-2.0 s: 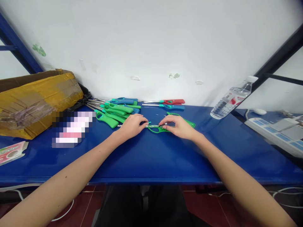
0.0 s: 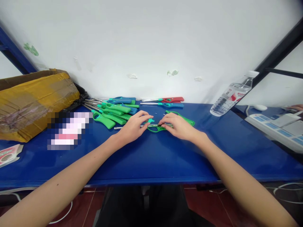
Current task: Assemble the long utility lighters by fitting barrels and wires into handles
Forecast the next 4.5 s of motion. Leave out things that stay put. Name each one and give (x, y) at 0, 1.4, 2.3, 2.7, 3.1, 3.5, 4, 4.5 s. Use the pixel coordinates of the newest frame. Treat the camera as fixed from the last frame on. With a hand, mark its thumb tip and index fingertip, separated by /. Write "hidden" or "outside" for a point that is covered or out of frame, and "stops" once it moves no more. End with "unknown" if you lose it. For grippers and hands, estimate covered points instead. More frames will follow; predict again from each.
left hand: (149, 123)/(154, 119) (153, 127)/(154, 125) (150, 126)/(151, 117) (149, 126)/(154, 121) (150, 125)/(151, 119) (150, 126)/(151, 120) (151, 128)/(152, 123) (153, 128)/(153, 125)

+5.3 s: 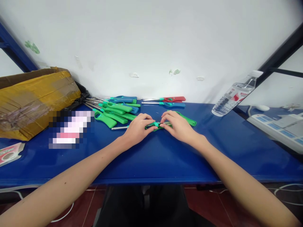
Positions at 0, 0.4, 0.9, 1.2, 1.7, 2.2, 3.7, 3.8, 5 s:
left hand: (157, 127)/(157, 124) (156, 127)/(156, 124) (156, 127)/(155, 124) (155, 127)/(157, 123) (155, 128)/(156, 124) (156, 127)/(156, 125) (155, 129)/(156, 125) (155, 130)/(156, 124) (149, 128)/(152, 120)
right hand: (162, 124)/(162, 125) (161, 125)/(162, 126) (162, 126)/(161, 125) (161, 127)/(162, 127) (161, 126)/(163, 128) (162, 126)/(164, 127) (161, 128)/(160, 128) (161, 129)/(160, 129) (157, 129)/(153, 125)

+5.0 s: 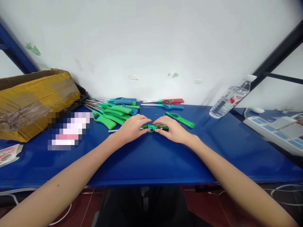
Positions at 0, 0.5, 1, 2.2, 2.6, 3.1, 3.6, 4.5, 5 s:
left hand: (148, 130)/(151, 122) (146, 128)/(148, 127) (146, 127)/(146, 128) (140, 132)/(142, 128) (140, 128)/(144, 129) (141, 130)/(144, 129) (140, 128)/(144, 129) (143, 129)/(143, 130) (142, 130)/(147, 130)

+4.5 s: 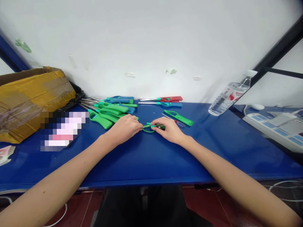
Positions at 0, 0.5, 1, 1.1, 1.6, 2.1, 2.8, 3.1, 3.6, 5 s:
left hand: (141, 128)/(140, 130) (139, 129)/(145, 129) (140, 127)/(146, 128) (140, 127)/(145, 128) (141, 128)/(146, 128) (140, 126)/(145, 128) (139, 127)/(149, 127) (139, 127)/(149, 127) (140, 127)/(146, 126) (141, 128)/(146, 128)

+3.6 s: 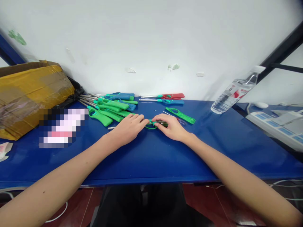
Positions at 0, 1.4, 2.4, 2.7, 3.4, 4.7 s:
left hand: (140, 124)/(146, 123) (142, 125)/(147, 126) (142, 125)/(150, 125) (143, 127)/(150, 125) (152, 130)/(149, 126) (152, 126)/(153, 126)
right hand: (156, 124)/(152, 123) (155, 126)/(150, 126) (155, 125)/(150, 127) (155, 127)/(150, 128) (161, 126)/(158, 127) (161, 126)/(155, 127)

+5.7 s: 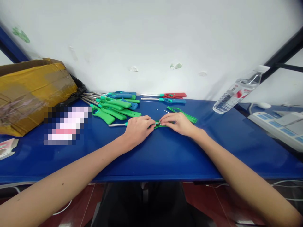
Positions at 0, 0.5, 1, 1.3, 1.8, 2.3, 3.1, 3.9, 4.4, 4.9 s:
left hand: (154, 125)/(154, 125) (154, 125)/(152, 127) (152, 131)/(153, 128) (152, 127)/(154, 126) (152, 128)/(148, 122) (152, 128)/(149, 125) (152, 129)/(151, 120) (151, 126)/(151, 126) (152, 130)/(155, 121) (151, 129)/(156, 127)
right hand: (162, 124)/(159, 126) (162, 125)/(158, 126) (163, 126)/(160, 128) (161, 126)/(159, 128) (159, 126)/(154, 123) (158, 128)/(152, 125) (159, 123)/(155, 121) (160, 125)/(155, 122) stops

